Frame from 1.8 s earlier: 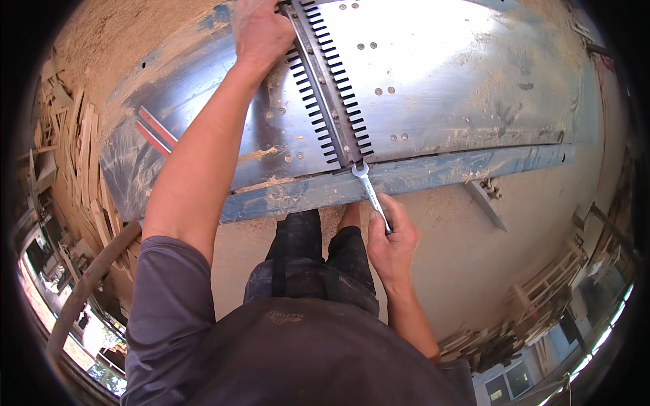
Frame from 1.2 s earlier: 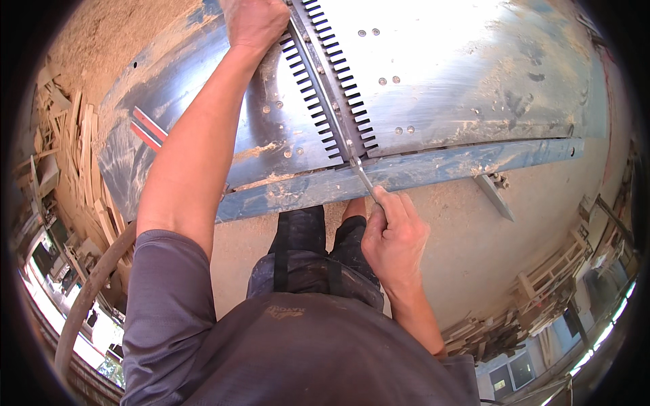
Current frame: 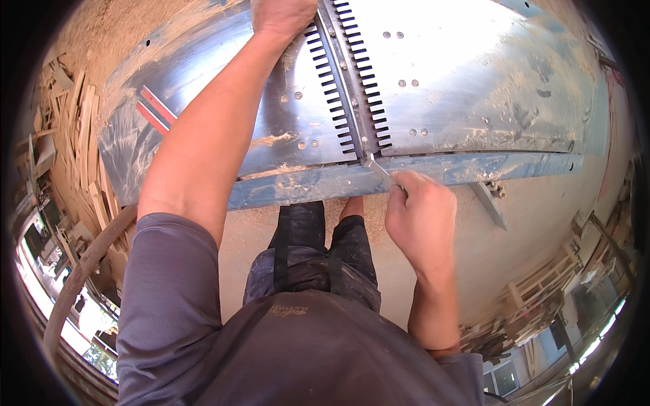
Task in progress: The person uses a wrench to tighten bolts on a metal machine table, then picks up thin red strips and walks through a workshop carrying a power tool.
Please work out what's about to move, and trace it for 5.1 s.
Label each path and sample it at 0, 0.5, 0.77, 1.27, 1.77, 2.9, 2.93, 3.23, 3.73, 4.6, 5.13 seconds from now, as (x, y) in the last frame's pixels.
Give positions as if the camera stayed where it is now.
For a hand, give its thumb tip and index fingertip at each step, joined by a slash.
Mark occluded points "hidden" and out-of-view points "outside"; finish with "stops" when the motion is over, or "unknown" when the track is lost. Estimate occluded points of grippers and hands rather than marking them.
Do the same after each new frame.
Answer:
silver open-end wrench: (385, 176) (382, 186) (381, 180) (442, 134) (449, 123) stops
worn red planer blade: (341, 81) (341, 81) (341, 81) (341, 81) (339, 66) (444, 101) (453, 109) (433, 247) (299, 340) (177, 303) (168, 292)
left hand: outside outside outside outside outside (456, 147)/(461, 140) (464, 159)/(468, 150) (445, 238)/(453, 231) (297, 304)/(327, 294) (186, 294)/(200, 288) (177, 281)/(188, 272)
right hand: (400, 186)/(398, 180) (387, 201)/(388, 188) (386, 195)/(389, 183) (444, 162)/(455, 147) (369, 152)/(377, 154) (461, 178)/(468, 183) (466, 185)/(473, 190) (473, 250)/(478, 251) (393, 301)/(401, 296) (238, 268)/(243, 264) (222, 262)/(225, 258)

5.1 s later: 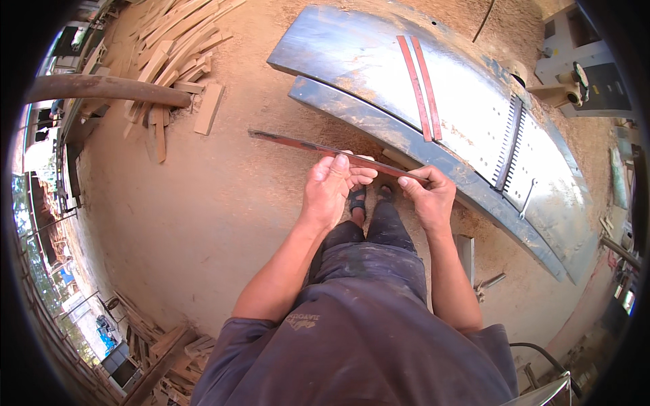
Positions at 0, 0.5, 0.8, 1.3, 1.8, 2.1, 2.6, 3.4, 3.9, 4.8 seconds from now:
worn red planer blade: (333, 152) (349, 136) (359, 139) (353, 143) (327, 142) (302, 163) (266, 215) (252, 246) (239, 256) (167, 261)
pair of red planer blades: (422, 86) (423, 85) (419, 89) (409, 85) (406, 96) (402, 92) (400, 88) (413, 94) (321, 135) (150, 261)
left hand: (341, 155)/(362, 159) (351, 133)/(361, 137) (365, 135)/(374, 138) (361, 145)/(370, 150) (325, 146)/(337, 146) (299, 168)/(311, 165) (259, 223)/(268, 217) (244, 254)/(250, 249) (231, 264)/(234, 259) (157, 263)/(156, 256)
right hand: (401, 179)/(406, 178) (426, 140)/(439, 127) (433, 138)/(442, 123) (438, 134)/(442, 130) (429, 132)/(434, 127) (420, 138)/(428, 135) (415, 144)/(420, 140) (419, 136)/(420, 136) (333, 176)/(328, 168) (163, 250)/(165, 246)

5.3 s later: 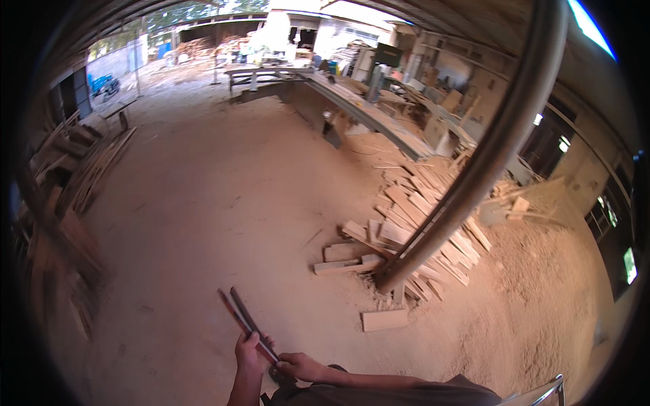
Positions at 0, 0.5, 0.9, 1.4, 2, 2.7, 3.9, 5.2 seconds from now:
worn red planer blade: (246, 327) (224, 246) (203, 216) (190, 163) (186, 145) (218, 140) (271, 155) outside
pair of red planer blades: (254, 327) (224, 246) (203, 216) (190, 163) (187, 146) (219, 140) (272, 155) outside
left hand: (256, 333)/(257, 329) (230, 246)/(230, 247) (211, 214)/(213, 214) (195, 159)/(197, 159) (190, 142)/(194, 142) (217, 139)/(221, 140) (265, 152)/(271, 154) (230, 368)/(246, 376)
right hand: (279, 365)/(276, 365) (244, 281)/(249, 282) (232, 231)/(229, 222) (210, 181)/(209, 183) (204, 158)/(204, 161) (228, 151)/(226, 155) (259, 175)/(254, 171) (142, 378)/(143, 377)

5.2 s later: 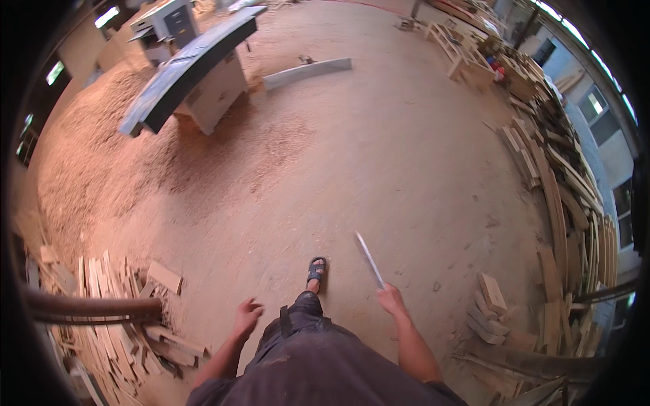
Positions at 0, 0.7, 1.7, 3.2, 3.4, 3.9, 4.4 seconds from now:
worn red planer blade: (372, 262) (405, 270) (423, 122) (416, 19) (412, 7) (403, 0) outside
pair of red planer blades: (372, 262) (405, 270) (423, 122) (416, 19) (412, 7) (403, 0) outside
left hand: (265, 309)/(257, 296) (337, 132)/(328, 140) (355, 38)/(352, 40) (365, 23)/(361, 24) (369, 23)/(367, 22) outside (359, 1)/(359, 2)
right hand: (384, 294)/(385, 295) (396, 277)/(396, 283) (421, 121)/(421, 123) (417, 20)/(417, 21) (413, 11)/(414, 12) (406, 17)/(407, 17) outside

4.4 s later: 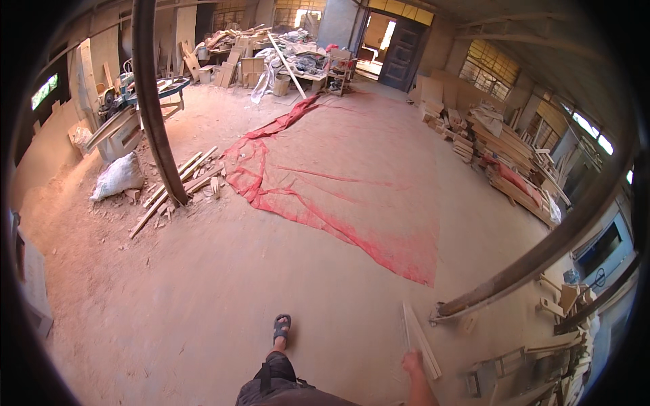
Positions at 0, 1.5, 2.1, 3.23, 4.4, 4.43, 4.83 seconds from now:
worn red planer blade: (409, 333) hidden hidden (402, 92) (392, 78) (393, 77) (389, 73)
pair of red planer blades: (409, 333) hidden hidden (402, 92) (392, 78) (393, 77) (389, 73)
left hand: outside (323, 134)/(320, 136) (333, 135)/(330, 138) (356, 92)/(353, 94) (384, 46)/(385, 46) stops
right hand: (403, 356)/(402, 360) (388, 164)/(387, 165) (403, 124)/(402, 126) (400, 92)/(399, 92) (392, 78)/(392, 79) stops

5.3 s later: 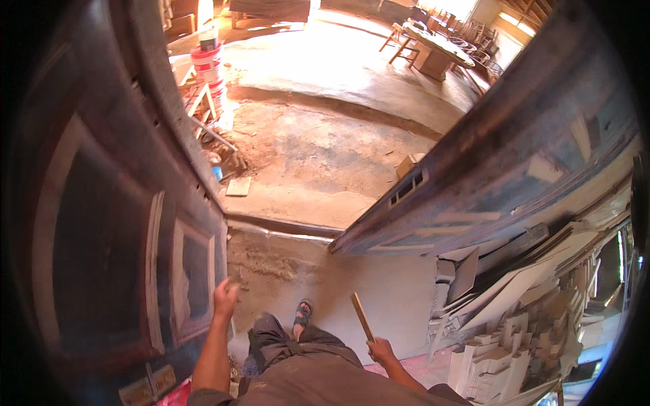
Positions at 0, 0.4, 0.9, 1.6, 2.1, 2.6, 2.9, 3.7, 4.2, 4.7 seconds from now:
worn red planer blade: (364, 321) (339, 239) (347, 205) (371, 204) (385, 180) (375, 118) (393, 100) (384, 76) (413, 76) (415, 82)
pair of red planer blades: (364, 321) (339, 239) (347, 205) (371, 204) (385, 180) (375, 118) (393, 100) (384, 76) (413, 76) (415, 82)
left hand: (237, 286)/(233, 277) (222, 286)/(222, 287) (217, 111)/(219, 111) (265, 119)/(265, 119) (291, 103)/(290, 106) (329, 41)/(324, 44) (338, 52)/(338, 54) outside (441, 5)/(444, 6) (461, 16)/(463, 16)
right hand: (367, 342)/(367, 348) (337, 263)/(334, 268) (333, 221)/(329, 223) (359, 210)/(356, 213) (372, 182)/(370, 183) (368, 117)/(366, 120) (386, 99)/(384, 100) (375, 71)/(373, 69) (405, 72)/(403, 70) (405, 73)/(404, 73)

